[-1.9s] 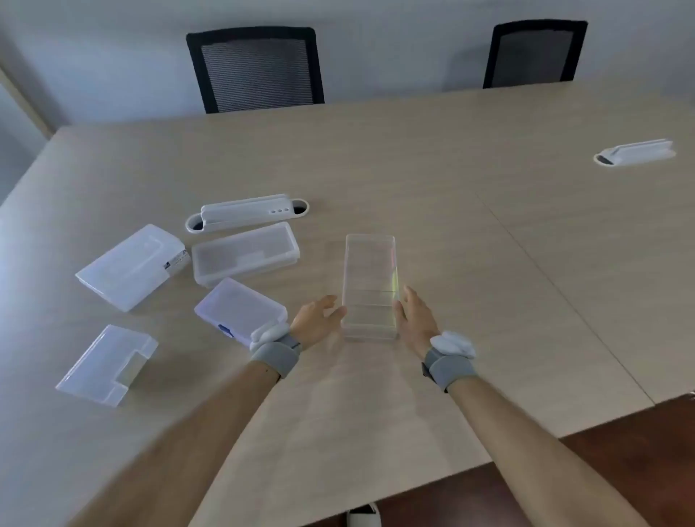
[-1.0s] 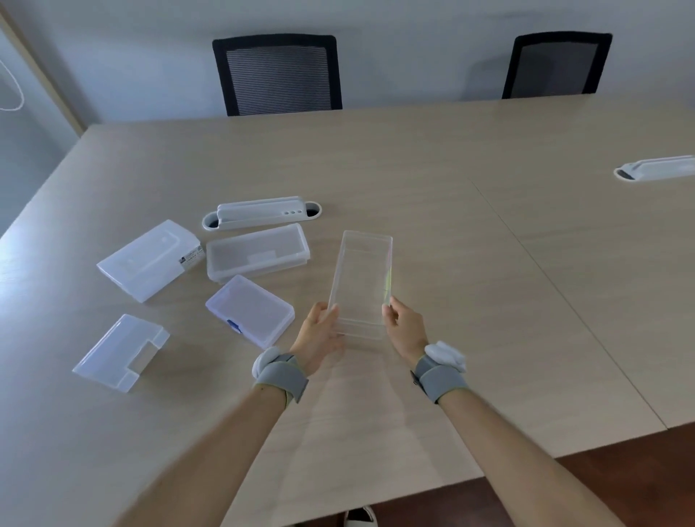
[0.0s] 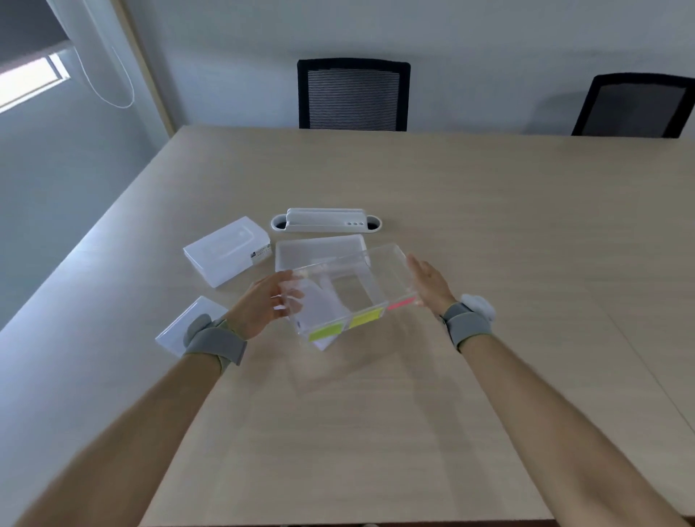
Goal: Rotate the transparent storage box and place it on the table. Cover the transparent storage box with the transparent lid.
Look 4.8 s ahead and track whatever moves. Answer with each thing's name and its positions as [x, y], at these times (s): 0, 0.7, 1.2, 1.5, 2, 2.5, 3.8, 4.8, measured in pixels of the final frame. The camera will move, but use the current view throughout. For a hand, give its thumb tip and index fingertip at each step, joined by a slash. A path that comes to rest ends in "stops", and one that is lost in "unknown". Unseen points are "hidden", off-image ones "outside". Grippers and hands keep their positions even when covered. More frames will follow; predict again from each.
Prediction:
transparent storage box with colored labels: [350, 291] [324, 268] [312, 246] [304, 250] [297, 254] [302, 251] [328, 254] [325, 267]
long transparent lid: [320, 255] [320, 255] [320, 255] [322, 252] [324, 256] [334, 260] [407, 234] [370, 243]
left hand: [293, 274]/[308, 278] [275, 263]/[278, 271] [264, 240]/[272, 245] [256, 244]/[265, 250] [250, 253]/[256, 260] [256, 248]/[262, 257] [293, 237]/[297, 247] [284, 253]/[277, 267]
right hand: [407, 254]/[408, 263] [382, 251]/[379, 266] [378, 268]/[372, 267] [369, 261]/[379, 264] [360, 262]/[370, 271] [373, 263]/[369, 271] [447, 254]/[437, 262] [415, 252]/[411, 261]

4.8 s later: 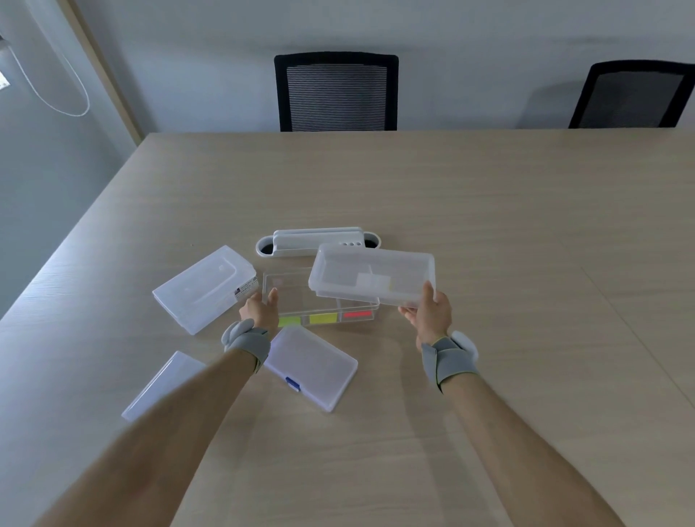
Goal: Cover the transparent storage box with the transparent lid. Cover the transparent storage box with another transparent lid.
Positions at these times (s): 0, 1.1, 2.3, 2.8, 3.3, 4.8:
transparent storage box with colored labels: [320, 300] [319, 317] stops
long transparent lid: [372, 275] [324, 276] [317, 284] [316, 284] [314, 299] [314, 299]
left hand: [273, 289]/[265, 303] [270, 287]/[273, 302] [265, 287]/[267, 288] [263, 287]/[266, 290] [243, 289]/[244, 290] [207, 324]/[169, 292]
right hand: [425, 284]/[420, 291] [379, 267]/[384, 272] [374, 279]/[370, 286] [375, 281]/[368, 298] [371, 271]/[370, 266] [275, 294]/[275, 282]

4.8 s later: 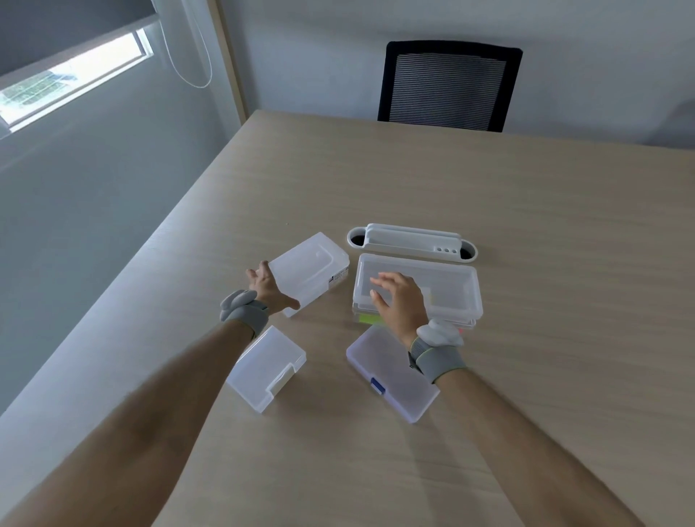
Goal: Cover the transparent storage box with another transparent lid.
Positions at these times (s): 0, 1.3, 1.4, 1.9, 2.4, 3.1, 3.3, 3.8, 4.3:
transparent lid with printed sticker: [305, 273] [405, 257] [420, 263] [458, 273] [453, 289] [450, 286] [451, 287] [458, 291] [466, 327]
left hand: [299, 305]/[268, 268] [364, 287]/[337, 223] [374, 289]/[351, 223] [405, 287]/[370, 230] [405, 277]/[387, 254] [398, 268]/[382, 251] [398, 267]/[384, 249] [396, 265]/[373, 245] [356, 307]/[339, 289]
right hand: [373, 291]/[372, 278] [437, 243]/[446, 237] [448, 244]/[448, 249] [485, 257]/[480, 275] [467, 274]/[474, 284] [455, 271]/[468, 281] [456, 271]/[468, 282] [459, 271]/[471, 279] [466, 335]/[478, 330]

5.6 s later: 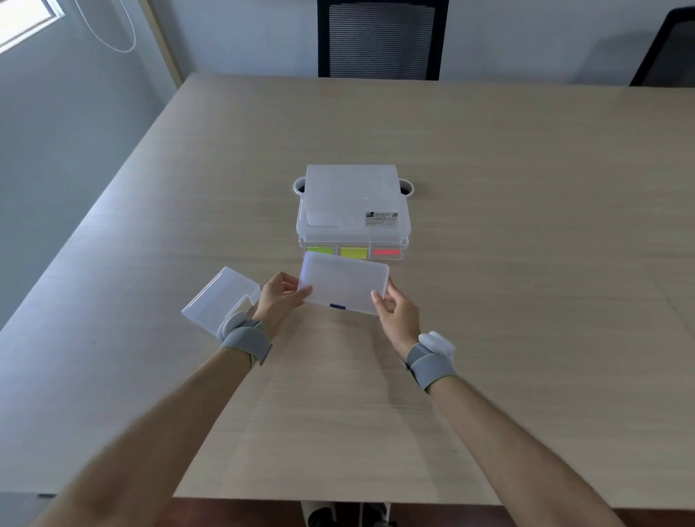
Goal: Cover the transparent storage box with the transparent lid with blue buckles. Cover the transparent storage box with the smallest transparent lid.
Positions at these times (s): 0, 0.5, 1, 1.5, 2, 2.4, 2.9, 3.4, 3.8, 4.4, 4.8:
transparent lid with blue buckle: [343, 284] [349, 230] [356, 161] [355, 162] [357, 165] [354, 167] [354, 165] [350, 173] stops
smallest transparent lid with white latch: [220, 302] [220, 302] [220, 302] [220, 302] [220, 302] [220, 302] [220, 302] [220, 302] [220, 302] [176, 315] [170, 307]
left hand: [309, 289]/[300, 288] [309, 241]/[300, 236] [312, 171]/[306, 176] [312, 174]/[309, 179] [317, 177]/[311, 183] [315, 177]/[316, 186] [317, 176]/[316, 186] [287, 216]/[284, 214] [258, 273]/[247, 258] [234, 338]/[182, 298] [234, 330]/[188, 300]
right hand: [374, 291]/[383, 274] [388, 239]/[397, 230] [398, 169]/[399, 167] [389, 169]/[391, 177] [390, 172]/[391, 178] [386, 172]/[391, 188] [386, 171]/[397, 176] [406, 208]/[411, 208] [369, 253]/[371, 256] [306, 279]/[311, 278] [285, 286]/[291, 283]

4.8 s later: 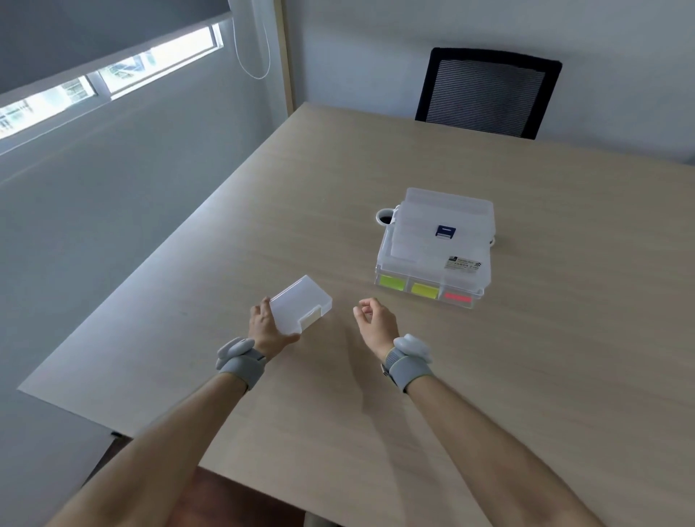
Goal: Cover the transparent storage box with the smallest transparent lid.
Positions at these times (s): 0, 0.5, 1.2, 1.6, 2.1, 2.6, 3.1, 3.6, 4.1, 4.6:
smallest transparent lid with white latch: [298, 306] [307, 291] [366, 199] [439, 183] [470, 193] [462, 189] [457, 199] stops
left hand: [300, 336]/[267, 298] [309, 324]/[279, 287] [353, 239]/[313, 179] [412, 220]/[384, 157] [435, 221]/[435, 181] [436, 212]/[430, 179] [432, 217]/[427, 186] [431, 212]/[415, 192] [419, 204]/[413, 188] [422, 210]/[414, 188]
right hand: [356, 308]/[361, 305] [350, 280]/[356, 272] [397, 214]/[402, 202] [469, 204]/[474, 194] [492, 214]/[497, 208] [488, 203]/[490, 200] [481, 213]/[488, 212] [485, 209]/[492, 207] [481, 213]/[489, 210] [483, 215]/[488, 211]

